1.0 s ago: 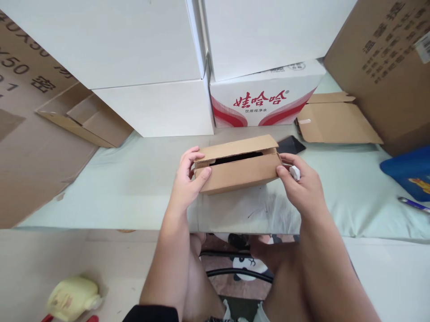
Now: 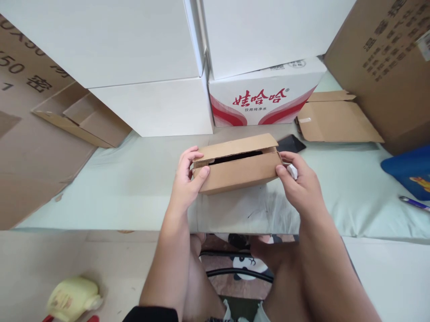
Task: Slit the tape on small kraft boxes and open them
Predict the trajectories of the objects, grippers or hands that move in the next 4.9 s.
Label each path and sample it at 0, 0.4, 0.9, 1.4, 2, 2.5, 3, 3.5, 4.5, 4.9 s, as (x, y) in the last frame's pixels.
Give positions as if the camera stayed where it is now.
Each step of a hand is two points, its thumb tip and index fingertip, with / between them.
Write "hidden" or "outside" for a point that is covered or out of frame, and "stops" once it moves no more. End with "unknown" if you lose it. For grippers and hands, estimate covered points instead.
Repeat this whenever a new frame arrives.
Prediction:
white utility knife: (292, 171) (291, 170) (287, 171) (288, 172) (288, 171) (288, 171) (287, 171) (288, 171) (338, 185) (356, 193)
right hand: (276, 166)/(274, 157) (275, 166)/(274, 157) (273, 167)/(273, 156) (273, 167)/(273, 157) (273, 167)/(273, 157) (273, 167)/(273, 156) (272, 167)/(274, 156) (272, 166)/(273, 157) (325, 162)/(310, 167) (370, 170)/(342, 177)

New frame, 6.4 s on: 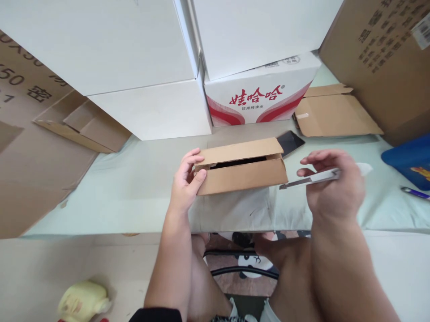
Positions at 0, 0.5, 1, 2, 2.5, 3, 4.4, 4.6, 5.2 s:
small kraft cardboard box: (241, 166) (254, 181) stops
white utility knife: (326, 176) (348, 189) (316, 185) (300, 192) (280, 192) (277, 192) (282, 193) (282, 193) (307, 192)
left hand: (206, 171)/(203, 161) (213, 175)/(215, 169) stops
right hand: (332, 154)/(317, 161) outside/(333, 172) (329, 169)/(305, 178) (305, 182)/(284, 188) (273, 190)/(269, 194) (272, 191)/(269, 193) (281, 190)/(277, 198) (279, 190)/(276, 197) (305, 188)/(296, 195)

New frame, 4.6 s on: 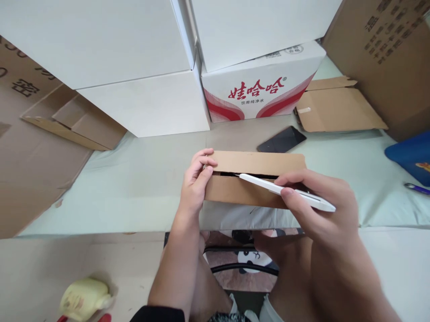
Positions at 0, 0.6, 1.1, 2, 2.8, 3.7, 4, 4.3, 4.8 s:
white utility knife: (285, 191) (312, 191) (325, 190) hidden (363, 185) (340, 171) (333, 176) (318, 198) (315, 176)
left hand: (212, 166)/(214, 168) (214, 167)/(213, 170) (213, 166)/(213, 170) (214, 165)/(213, 169) (215, 165)/(213, 168) (214, 162)/(206, 157) (204, 162)/(208, 168) (206, 186)/(228, 180) (224, 183)/(215, 171)
right hand: (282, 189)/(279, 195) (310, 186)/(301, 194) (324, 181)/(311, 189) unknown

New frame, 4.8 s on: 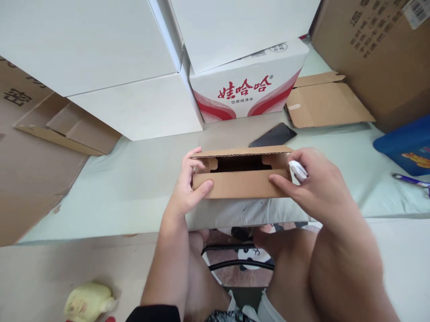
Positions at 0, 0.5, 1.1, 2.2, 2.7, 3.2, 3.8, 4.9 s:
small kraft cardboard box: (241, 174) (240, 173) (233, 201) (248, 190) (250, 189) (250, 191) (250, 192) (245, 183)
white utility knife: (298, 172) (286, 179) (287, 170) (296, 169) (290, 168) (297, 175) (313, 191) hidden
left hand: (212, 182)/(205, 171) (208, 171)/(205, 163) (195, 173)/(202, 160) unknown
right hand: (274, 173)/(283, 166) (263, 204)/(260, 163) (266, 169)/(256, 163) (275, 167)/(273, 161) (275, 167)/(273, 166) unknown

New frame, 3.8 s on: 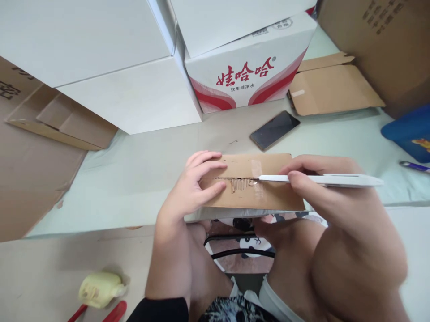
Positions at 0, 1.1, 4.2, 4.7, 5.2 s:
small kraft cardboard box: (251, 182) (246, 174) (243, 140) (240, 135) (252, 135)
white utility knife: (318, 180) hidden (286, 170) stops
left hand: (224, 181)/(226, 169) (205, 158)/(186, 169) unknown
right hand: (287, 175)/(285, 187) (286, 151)/(288, 159) (274, 152)/(267, 142) (275, 146)/(272, 135) (278, 143)/(281, 136)

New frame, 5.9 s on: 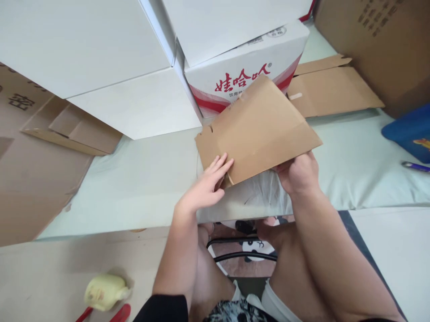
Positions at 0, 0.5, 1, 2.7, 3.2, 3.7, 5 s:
small kraft cardboard box: (257, 132) (259, 120) (220, 80) (374, 68) (338, 76) (315, 82) hidden
left hand: (219, 188)/(232, 160) (200, 157)/(196, 154) (208, 153)/(189, 154) (238, 171)/(239, 165) (227, 178)/(231, 175) (220, 176)/(224, 174) (96, 193)/(87, 214)
right hand: (284, 143)/(279, 139) (303, 148)/(277, 140) (239, 156)/(240, 146) (323, 129)/(321, 128) unknown

